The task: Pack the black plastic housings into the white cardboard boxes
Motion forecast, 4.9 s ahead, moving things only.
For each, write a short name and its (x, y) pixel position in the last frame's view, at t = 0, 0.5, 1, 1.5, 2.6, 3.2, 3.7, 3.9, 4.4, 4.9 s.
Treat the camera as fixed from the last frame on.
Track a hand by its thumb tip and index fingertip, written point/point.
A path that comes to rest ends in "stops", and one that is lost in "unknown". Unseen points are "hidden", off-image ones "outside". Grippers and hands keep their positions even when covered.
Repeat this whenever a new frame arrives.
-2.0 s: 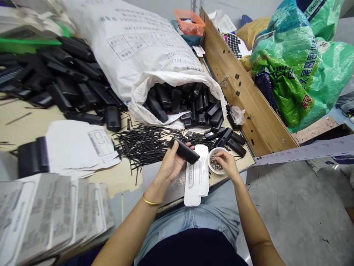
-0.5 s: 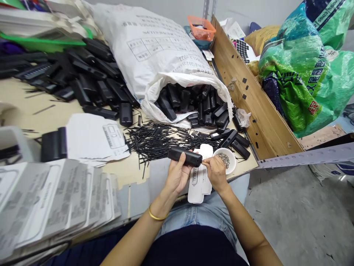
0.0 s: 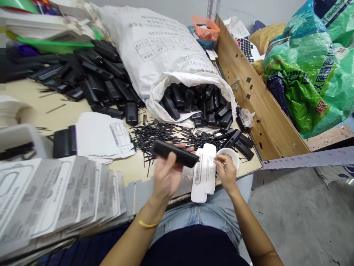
black plastic housing: (176, 154) (179, 134) (181, 131) (181, 131) (195, 124) (175, 153) hidden hidden hidden hidden
white cardboard box: (201, 174) (200, 174) (195, 174) (194, 181) (168, 152) (177, 153) (183, 154) (186, 160) (173, 161) (23, 164)
left hand: (176, 153)/(175, 148) (186, 142)/(175, 128) (198, 159)/(204, 150) (200, 159)/(186, 144) (174, 159)/(166, 145) (182, 157)/(173, 140) (187, 161)/(182, 147) (190, 165)/(183, 150) (179, 163)/(165, 147) (44, 169)/outside
right hand: (217, 161)/(216, 157) (208, 156)/(210, 151) (209, 142)/(211, 144) (203, 147)/(201, 147) (207, 126)/(204, 122) (203, 134)/(204, 136) (190, 150)/(194, 141) (187, 151)/(186, 148) (172, 166)/(167, 163) (194, 152)/(194, 148)

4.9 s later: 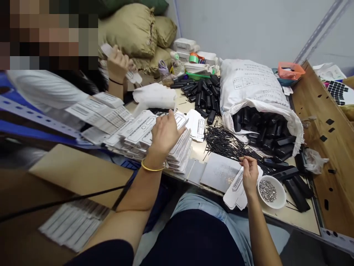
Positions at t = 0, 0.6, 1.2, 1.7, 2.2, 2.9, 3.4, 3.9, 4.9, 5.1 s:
white cardboard box: (176, 122) (149, 122) (149, 122) (149, 122) hidden hidden hidden hidden hidden hidden
black plastic housing: hidden hidden hidden hidden hidden (244, 125) (238, 155) (239, 158) (235, 147) (241, 147)
stack of packed white boxes: (148, 140) (153, 141) (140, 137) (136, 134) (162, 142) stops
left hand: (187, 126)/(173, 108) (201, 159)/(195, 148) (187, 153)/(181, 143) (184, 151)/(181, 146) (231, 134)/(231, 128) (239, 131)/(238, 126) (235, 145)/(238, 149) (232, 152)/(238, 152) (237, 146)/(235, 143) (244, 157)/(240, 141)
right hand: (245, 160)/(245, 158) (248, 165)/(247, 164) (243, 164)/(243, 163) (244, 166)/(243, 165) (267, 185)/(265, 186) (267, 175)/(267, 175) (254, 169)/(254, 170) (250, 169)/(248, 169) (252, 174)/(254, 172) (255, 165)/(256, 168)

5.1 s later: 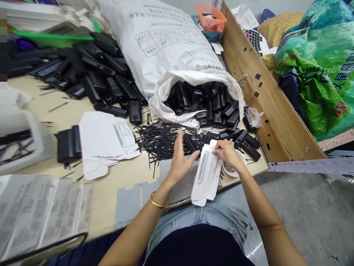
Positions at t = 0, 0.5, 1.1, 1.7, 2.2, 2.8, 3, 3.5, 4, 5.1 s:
black plastic housing: (190, 144) (191, 135) (191, 135) (189, 132) (191, 145) (186, 152) hidden hidden hidden hidden
white cardboard box: (204, 174) (201, 177) (200, 184) (179, 152) (179, 158) (187, 153) (187, 151) (190, 157) (183, 169) hidden
left hand: (200, 152)/(188, 134) (203, 157)/(199, 147) (206, 160)/(191, 144) (188, 160)/(175, 146) (185, 161)/(182, 146) (192, 158)/(184, 140) (192, 157)/(183, 140) (197, 163)/(194, 152) (200, 167)/(186, 149) (25, 145)/(16, 130)
right hand: (214, 150)/(216, 152) (205, 153)/(204, 151) (205, 148)/(204, 152) (192, 145)/(191, 137) (198, 137)/(198, 139) (204, 146)/(203, 146) (210, 136)/(210, 138) (200, 148)/(202, 141) (195, 161)/(190, 157) (214, 156)/(212, 156)

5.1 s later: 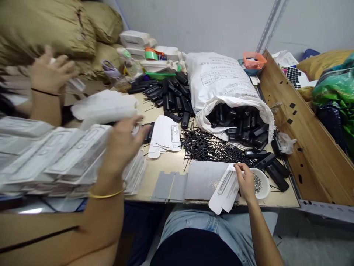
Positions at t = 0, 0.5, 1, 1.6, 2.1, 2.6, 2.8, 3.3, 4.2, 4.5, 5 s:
black plastic housing: hidden hidden (220, 112) (217, 156) (219, 159) (218, 161) (218, 158) (212, 154) (215, 143) stops
white cardboard box: (223, 188) (223, 188) (223, 188) (223, 188) (223, 188) (223, 188) (223, 188) (225, 183) (225, 180) (221, 181) (219, 184)
left hand: (151, 125)/(147, 117) (207, 132)/(204, 128) (225, 119)/(221, 114) (213, 147)/(216, 147) (214, 153)/(218, 148) (215, 154)/(218, 153) (215, 150)/(217, 149) (214, 155)/(213, 150) (231, 166)/(238, 167) (228, 162)/(226, 153) (226, 166)/(215, 150)
right hand: (237, 167)/(235, 168) (249, 178)/(249, 176) (253, 176)/(248, 175) (234, 164)/(234, 163) (234, 168)/(231, 168) (230, 169)/(230, 169) (231, 173)/(237, 166) (239, 174)/(239, 174) (241, 157)/(244, 158) (228, 158)/(227, 157) (227, 155)/(226, 157)

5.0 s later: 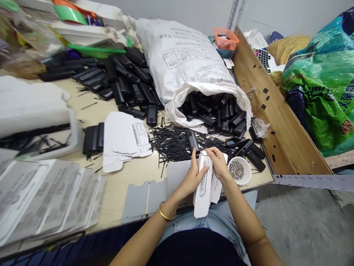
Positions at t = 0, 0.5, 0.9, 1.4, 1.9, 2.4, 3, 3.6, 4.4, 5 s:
black plastic housing: (192, 141) (192, 141) (200, 136) hidden hidden hidden hidden hidden hidden hidden
white cardboard box: (203, 185) (198, 173) (174, 153) (179, 153) (194, 153) (194, 160) (178, 159) outside hidden hidden
white cardboard box: (216, 188) (216, 188) (216, 188) (216, 188) (216, 188) (216, 188) (216, 188) (213, 187) (208, 194) (199, 191)
left hand: (208, 164)/(194, 148) (205, 179)/(198, 161) (179, 159)/(169, 149) (185, 159)/(178, 144) (199, 160)/(190, 140) (203, 166)/(193, 148) (184, 160)/(175, 145) (74, 146)/(44, 130) (210, 174)/(217, 173) (204, 163)/(193, 150)
right hand: (208, 152)/(207, 154) (204, 149)/(202, 148) (210, 140)/(209, 135) (202, 150)/(202, 153) (218, 140)/(224, 132) (197, 153)/(196, 151) (203, 162)/(200, 154) (218, 166)/(218, 162) (215, 159)/(218, 159) (206, 157)/(205, 153)

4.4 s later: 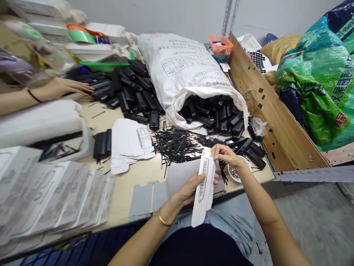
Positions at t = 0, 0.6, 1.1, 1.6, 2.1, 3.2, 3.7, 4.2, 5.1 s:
white cardboard box: (204, 187) (198, 186) (201, 185) (196, 153) (176, 160) (181, 162) stops
black plastic housing: hidden hidden hidden (231, 139) (226, 137) (204, 153) (207, 155) (209, 157) (208, 158)
left hand: (208, 171)/(215, 171) (203, 161)/(193, 150) (199, 157)/(191, 144) (201, 160)/(192, 147) (201, 159)/(195, 141) (206, 152)/(205, 147) (208, 150)/(209, 148) (209, 152)/(212, 149) (209, 156)/(208, 152)
right hand: (212, 156)/(216, 157) (204, 155)/(203, 152) (209, 154)/(209, 154) (227, 143)/(222, 141) (218, 141)/(225, 132) (236, 164)/(234, 165) (237, 165)/(236, 165) (228, 165)/(225, 166) (226, 169)/(223, 171)

